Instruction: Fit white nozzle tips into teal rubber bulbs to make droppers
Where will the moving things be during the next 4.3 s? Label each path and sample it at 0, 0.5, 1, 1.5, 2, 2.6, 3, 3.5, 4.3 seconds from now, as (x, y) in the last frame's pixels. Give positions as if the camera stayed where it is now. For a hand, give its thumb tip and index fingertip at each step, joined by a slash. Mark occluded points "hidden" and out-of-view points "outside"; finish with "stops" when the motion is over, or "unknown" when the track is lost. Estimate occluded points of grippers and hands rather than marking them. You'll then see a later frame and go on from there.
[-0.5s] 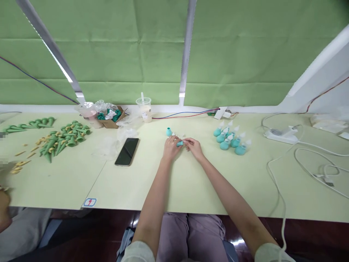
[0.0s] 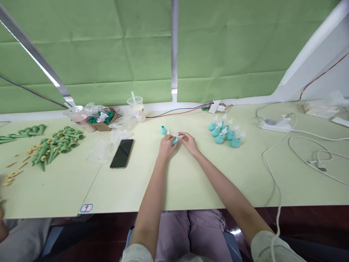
teal rubber bulb: (175, 141) (174, 141) (163, 136) stops
white nozzle tip: (179, 137) (179, 137) (187, 133) (184, 134) (183, 134) (183, 135) (181, 135) (176, 135) (177, 133)
left hand: (178, 142)/(178, 139) (177, 141)/(176, 140) (167, 135)/(166, 135) (160, 134)/(159, 133) (160, 137)/(159, 133) (161, 138)/(159, 133) stops
right hand: (179, 138)/(178, 134) (178, 138)/(177, 136) (186, 133)/(187, 130) (182, 135)/(183, 133) (182, 136)/(182, 133) (182, 137)/(181, 134) (180, 136)/(179, 133) (176, 136)/(175, 133) (178, 135)/(176, 132)

